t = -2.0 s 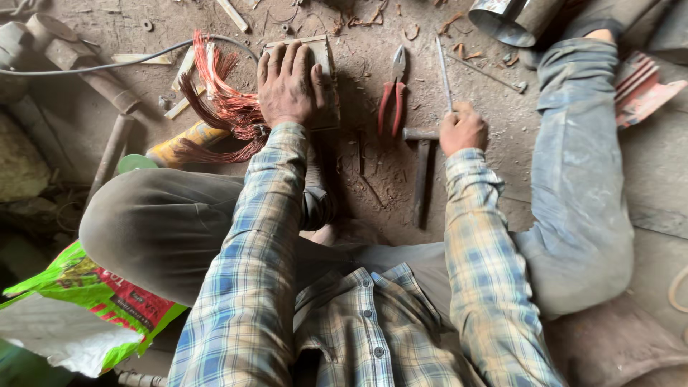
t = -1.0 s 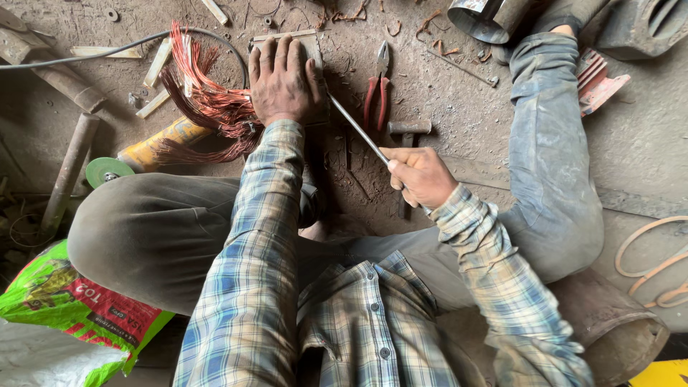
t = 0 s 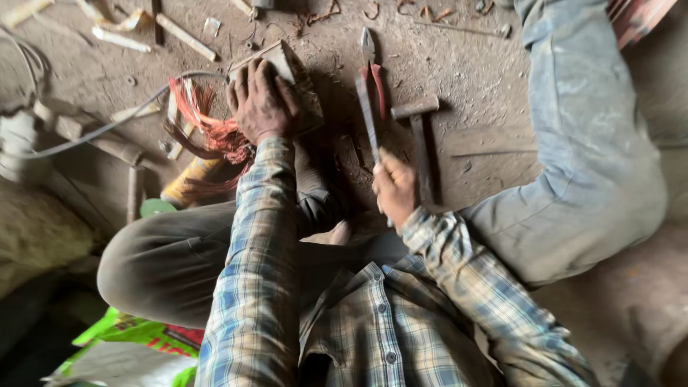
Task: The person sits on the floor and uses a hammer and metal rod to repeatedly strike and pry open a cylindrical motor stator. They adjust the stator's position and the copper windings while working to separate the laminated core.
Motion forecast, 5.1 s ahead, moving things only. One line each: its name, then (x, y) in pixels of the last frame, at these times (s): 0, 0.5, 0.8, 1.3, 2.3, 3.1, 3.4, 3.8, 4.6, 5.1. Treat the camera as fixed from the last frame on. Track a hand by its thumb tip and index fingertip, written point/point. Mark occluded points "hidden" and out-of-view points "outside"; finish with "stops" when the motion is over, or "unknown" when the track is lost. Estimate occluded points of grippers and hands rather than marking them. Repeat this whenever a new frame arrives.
long thin metal rod: (372, 138) (351, 128) (345, 125) (325, 148) (359, 119) (337, 126) (348, 125) (351, 120) (336, 136) (355, 115)
left hand: (277, 77)/(261, 58) (278, 79)/(262, 58) (277, 78)/(263, 58) (274, 79)/(262, 63) (276, 82)/(263, 63) (280, 86)/(263, 63) (270, 74)/(255, 58) (271, 71)/(260, 55) (266, 72)/(256, 58) (269, 67)/(245, 49)
right hand: (376, 168)/(375, 148) (365, 162)/(359, 147) (361, 163)/(358, 148) (314, 175)/(321, 160) (377, 141)/(366, 130) (326, 137)/(324, 120) (361, 161)/(353, 147) (364, 151)/(355, 136) (333, 162)/(330, 150) (360, 151)/(352, 139)

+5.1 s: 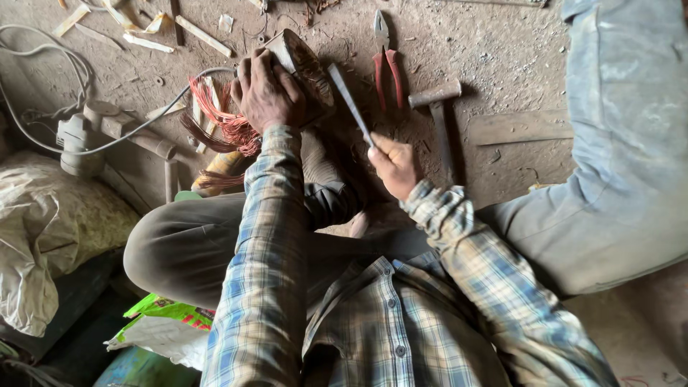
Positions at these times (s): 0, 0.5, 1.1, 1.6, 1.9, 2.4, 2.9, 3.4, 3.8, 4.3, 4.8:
motor stator with copper windings: (285, 81) (282, 81) (274, 83) (281, 83) (286, 87) (295, 98) (294, 106) (280, 94) (274, 100) (271, 108) (270, 111)
long thin metal rod: (358, 117) (347, 127) (325, 100) (465, 69) (484, 84) (497, 84) (492, 86) (473, 87) stops
metal-handled hammer: (442, 129) (442, 129) (442, 129) (442, 129) (442, 129) (442, 129) (442, 129) (396, 148) (289, 142) (288, 124) (295, 129)
left hand: (278, 68)/(255, 51) (277, 70)/(266, 52) (276, 77)/(255, 55) (283, 79)/(267, 58) (290, 77)/(272, 54) (318, 102)/(285, 58) (312, 100)/(277, 65) (275, 82)/(259, 60) (274, 74)/(260, 55) (273, 82)/(258, 62) (273, 83)/(259, 64)
right hand: (369, 152)/(362, 138) (365, 157)/(358, 144) (336, 136)/(331, 123) (451, 100)/(469, 84) (439, 125)/(460, 109) (438, 132)/(453, 124) (435, 137)/(450, 123) (379, 126)/(384, 127) (348, 152)/(358, 128) (347, 134)/(363, 122) (345, 120)/(362, 119)

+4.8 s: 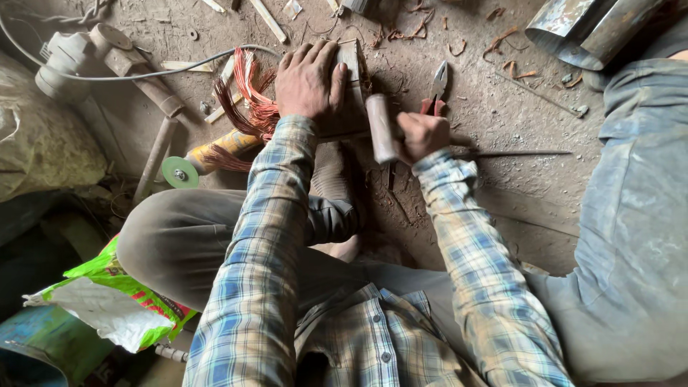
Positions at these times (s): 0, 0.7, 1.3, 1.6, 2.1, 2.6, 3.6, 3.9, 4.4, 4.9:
motor stator with copper windings: (325, 90) (336, 86) (345, 77) (350, 73) (345, 74) (346, 76) (349, 72) (344, 78) (352, 73) (342, 81)
metal-handled hammer: (390, 133) (450, 92) (413, 149) (434, 147) (415, 150) (429, 144) (476, 126) (492, 125) (517, 130) (466, 146)
right hand: (394, 125)/(405, 127) (425, 96)/(443, 88) (414, 110)/(400, 114) (425, 116)/(407, 114) (413, 110)/(395, 125) (415, 110)/(396, 109) (435, 98)/(429, 100) (457, 92)/(445, 96) (438, 100)/(428, 104) (396, 106)/(390, 116)

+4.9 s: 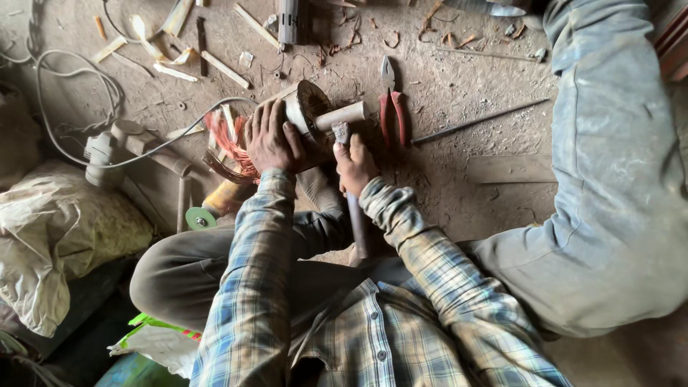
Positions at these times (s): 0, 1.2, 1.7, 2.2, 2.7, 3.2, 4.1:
motor stator with copper windings: (291, 127) (274, 130) stops
long thin metal rod: (478, 120) (478, 120) (478, 120) (428, 96) (468, 124) (381, 196) (381, 196)
metal-handled hammer: (348, 161) (433, 221) (422, 216) (422, 216) (422, 216) (451, 156) (436, 129)
left hand: (290, 116)/(279, 94) (239, 232)/(231, 203) (219, 281)/(212, 239) (277, 251)/(255, 199) (364, 171)/(367, 126) (340, 221)/(331, 167) (319, 195)/(302, 142)
right hand: (339, 134)/(341, 143) (459, 161)/(461, 147) (433, 142)/(429, 139) (427, 103)/(428, 93) (501, 102)/(516, 85) (453, 94)/(453, 93) (407, 68)/(409, 69)

